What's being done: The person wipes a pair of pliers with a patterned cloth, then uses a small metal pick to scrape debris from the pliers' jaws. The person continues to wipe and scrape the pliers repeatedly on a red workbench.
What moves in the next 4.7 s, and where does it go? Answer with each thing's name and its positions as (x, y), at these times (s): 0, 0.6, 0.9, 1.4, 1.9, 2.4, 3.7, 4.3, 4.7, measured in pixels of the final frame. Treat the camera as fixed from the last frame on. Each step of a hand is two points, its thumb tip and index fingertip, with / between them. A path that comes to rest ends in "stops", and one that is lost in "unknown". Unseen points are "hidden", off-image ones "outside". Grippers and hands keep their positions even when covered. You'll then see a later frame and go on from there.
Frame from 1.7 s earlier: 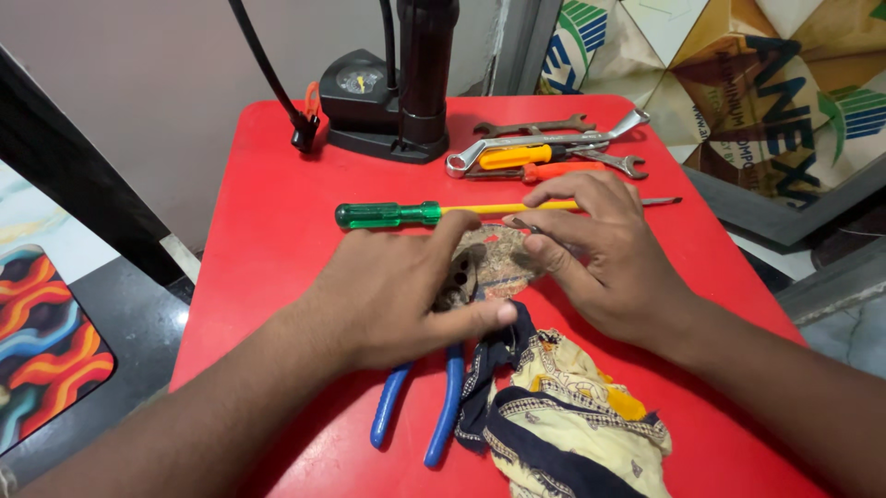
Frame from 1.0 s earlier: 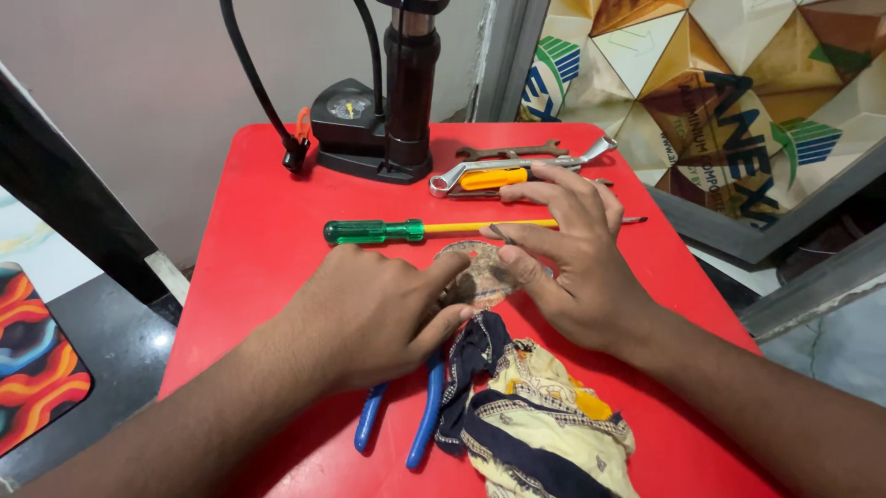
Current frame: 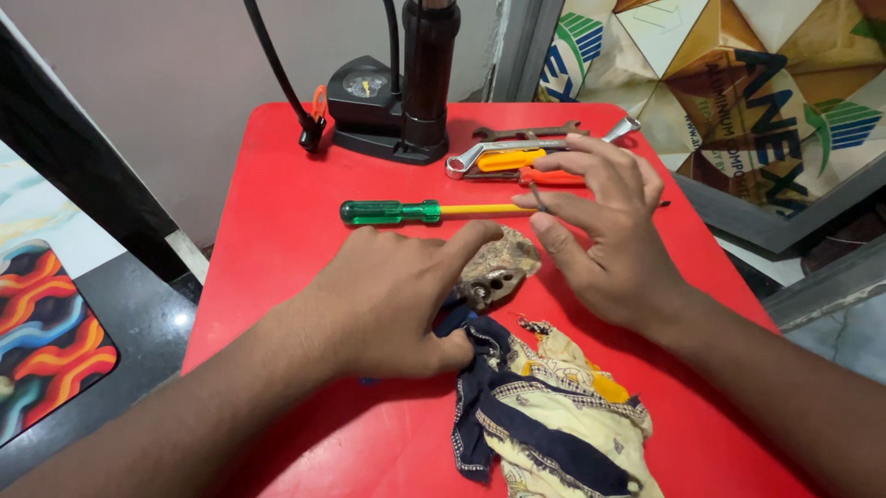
blue-handled rusty pliers: (446, 315) (443, 271) (432, 270) (435, 273) (438, 276) (433, 270) stops
small metal pick with dark handle: (554, 221) (582, 208) (579, 222) (552, 268) (533, 279) (514, 282) (529, 285) (527, 292) (532, 273)
left hand: (457, 341)/(488, 230) (452, 251)/(452, 225) (439, 237)/(444, 225) (407, 235)/(429, 232) (427, 240)/(416, 254) (449, 297)/(425, 240) (444, 298)/(441, 238) (441, 323)/(445, 241) (450, 318)/(429, 238)
right hand: (536, 223)/(521, 205) (562, 204)/(548, 170) (579, 238)/(577, 191) (530, 271)/(508, 228) (526, 303)/(497, 255) (506, 303)/(500, 271) (528, 302)/(519, 286) (524, 306)/(516, 294) (529, 290)/(518, 269)

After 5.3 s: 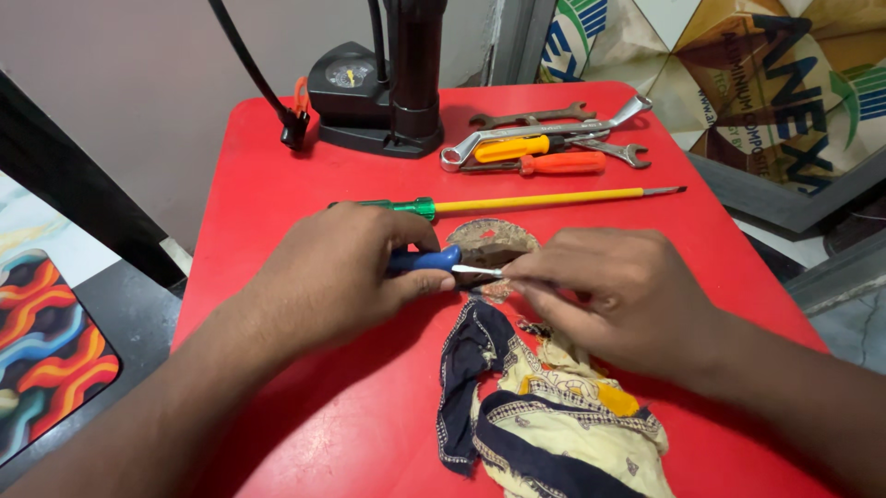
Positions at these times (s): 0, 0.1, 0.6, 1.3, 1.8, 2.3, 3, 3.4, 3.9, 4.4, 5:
blue-handled rusty pliers: (432, 261) (433, 262) (441, 287) (443, 294) (446, 294) (448, 286) (451, 277) (451, 261) (449, 244) (453, 248) (514, 247)
small metal pick with dark handle: (533, 281) (531, 281) (555, 260) (565, 301) (559, 309) (556, 304) (558, 295) (554, 285) (543, 267) (542, 284) (589, 276)
left hand: (453, 286)/(416, 258) (455, 288)/(419, 254) (454, 312)/(440, 274) (440, 314)/(450, 274) (432, 311)/(418, 281) (429, 301)/(416, 275) (432, 297)/(424, 280) (412, 284)/(418, 259) (421, 273)/(417, 246) (430, 270)/(422, 260) (502, 271)/(513, 294)
right hand: (524, 300)/(512, 274) (520, 302)/(512, 275) (548, 276)/(543, 258) (564, 325)/(575, 307) (562, 341)/(567, 316) (556, 341)/(561, 313) (560, 323)/(561, 297) (565, 320)/(559, 280) (556, 311)/(537, 251) (543, 314)/(534, 265) (521, 350)/(525, 275)

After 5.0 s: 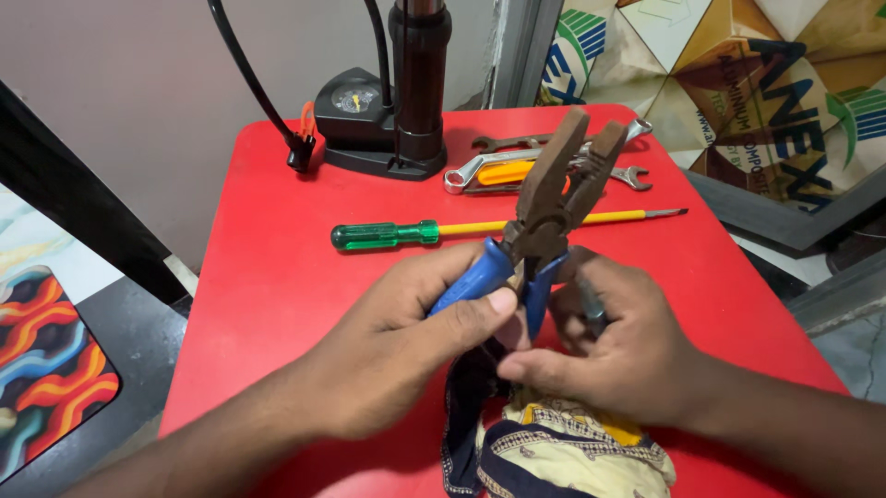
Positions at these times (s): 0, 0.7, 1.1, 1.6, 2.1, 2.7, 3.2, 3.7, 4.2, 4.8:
blue-handled rusty pliers: (515, 270) (483, 272) (489, 290) (483, 264) (488, 252) (441, 248) (435, 249) (469, 275) (470, 271) (462, 266)
small metal pick with dark handle: (588, 297) (533, 316) (508, 356) (543, 306) (553, 300) (571, 273) (578, 233) (544, 268) (562, 258) (567, 245)
left hand: (503, 295)/(515, 317) (508, 294)/(512, 305) (511, 315)/(511, 313) (501, 288)/(469, 277) (507, 335)/(500, 245) (475, 293)/(487, 265) (464, 266)/(454, 276) (485, 299)/(459, 281) (482, 298)/(456, 284) (479, 288)/(451, 283)
right hand: (524, 370)/(527, 296) (509, 348)/(492, 301) (516, 373)/(521, 320) (498, 365)/(472, 298) (505, 374)/(479, 280) (524, 307)/(520, 288) (586, 252)/(575, 244) (546, 284)/(549, 266) (579, 278)/(542, 228) (584, 272)/(549, 231)

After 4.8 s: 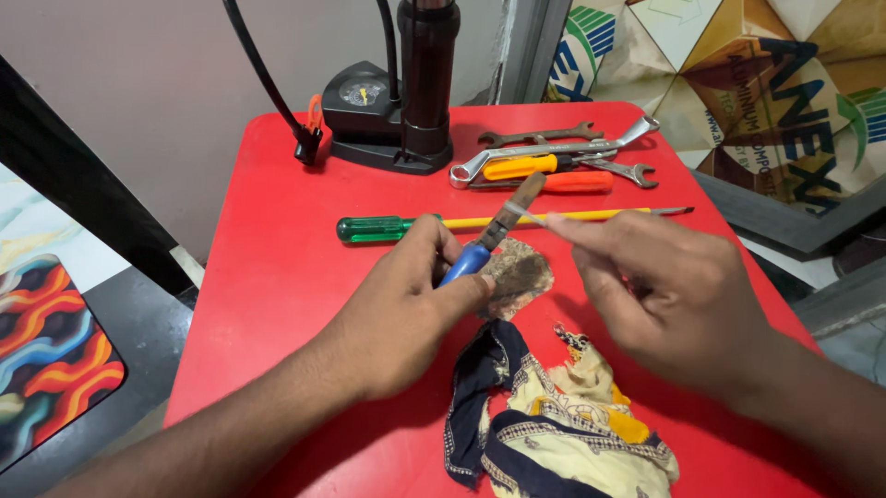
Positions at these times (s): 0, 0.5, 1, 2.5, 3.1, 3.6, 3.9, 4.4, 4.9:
small metal pick with dark handle: (579, 241) (581, 248) (618, 211) (567, 265) (577, 235) (557, 255) (598, 221) (590, 243) (608, 227)
right hand: (594, 268)/(561, 226) (586, 278)/(551, 230) (621, 224)/(601, 187) (600, 278)/(551, 222) (595, 282)/(544, 218) (579, 291)/(534, 231) (611, 254)/(566, 198) (617, 256)/(573, 203) (616, 243)/(584, 201)

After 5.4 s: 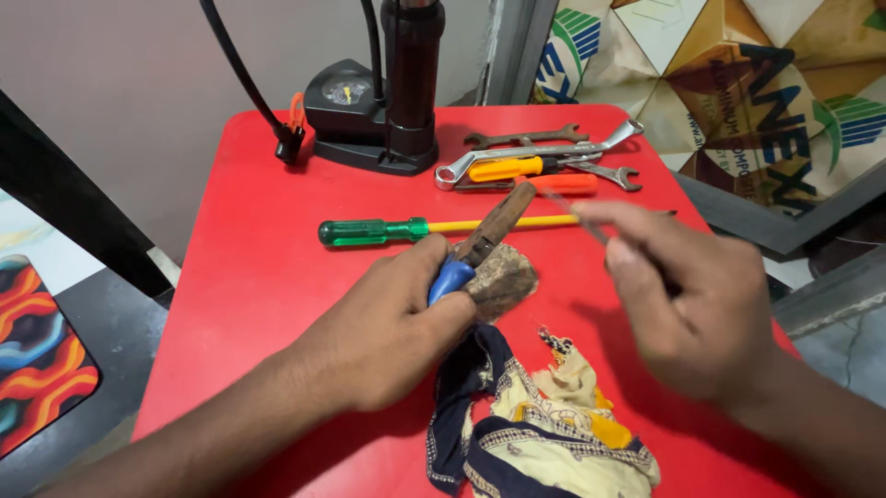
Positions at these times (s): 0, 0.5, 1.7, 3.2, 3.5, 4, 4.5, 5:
small metal pick with dark handle: (604, 239) (597, 240) (555, 269) (558, 240) (552, 253) (544, 263) (544, 266) (549, 258)
left hand: (468, 300)/(443, 302) (470, 304)/(442, 305) (474, 296)/(459, 289) (463, 284)/(459, 293) (476, 273)/(483, 279) (472, 277)/(463, 299) (472, 280)/(471, 297) (472, 286)/(463, 284)
right hand: (618, 247)/(591, 207) (604, 257)/(572, 212) (586, 281)/(558, 245) (593, 287)/(535, 220) (589, 296)/(528, 231) (587, 295)/(524, 229) (583, 302)/(521, 235) (587, 288)/(530, 226)

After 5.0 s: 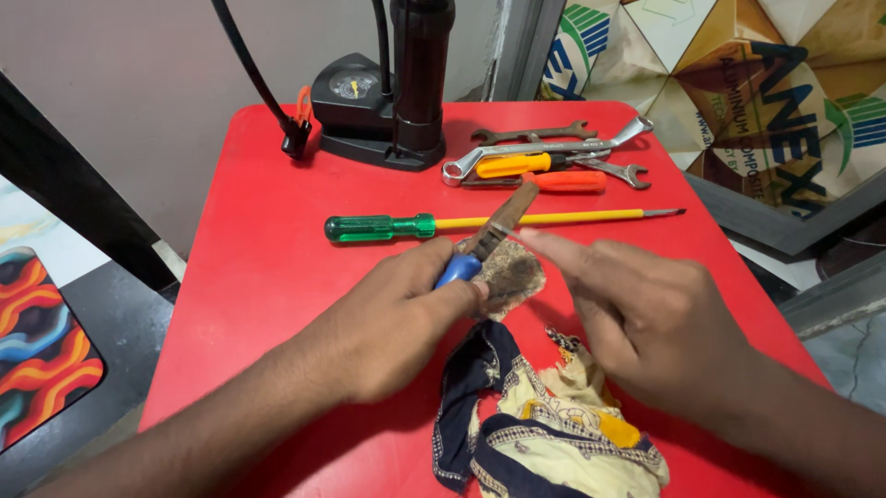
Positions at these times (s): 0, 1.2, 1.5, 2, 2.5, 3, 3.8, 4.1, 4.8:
small metal pick with dark handle: (554, 256) (575, 244) (577, 238) (576, 236) (575, 232) (579, 235) (580, 239) (594, 227) (581, 228)
left hand: (476, 283)/(466, 281) (477, 285)/(470, 291) (476, 288)/(458, 289) (469, 281)/(462, 290) (461, 282)/(451, 307) (466, 290)/(455, 308) (467, 290)/(473, 289) (464, 298)/(465, 299) (466, 286)/(472, 288)
right hand: (592, 287)/(536, 223) (595, 271)/(552, 214) (602, 256)/(557, 203) (594, 258)/(556, 198) (591, 262)/(552, 198) (599, 265)/(550, 208) (598, 258)/(559, 200) (606, 252)/(570, 194) (598, 243)/(567, 188)

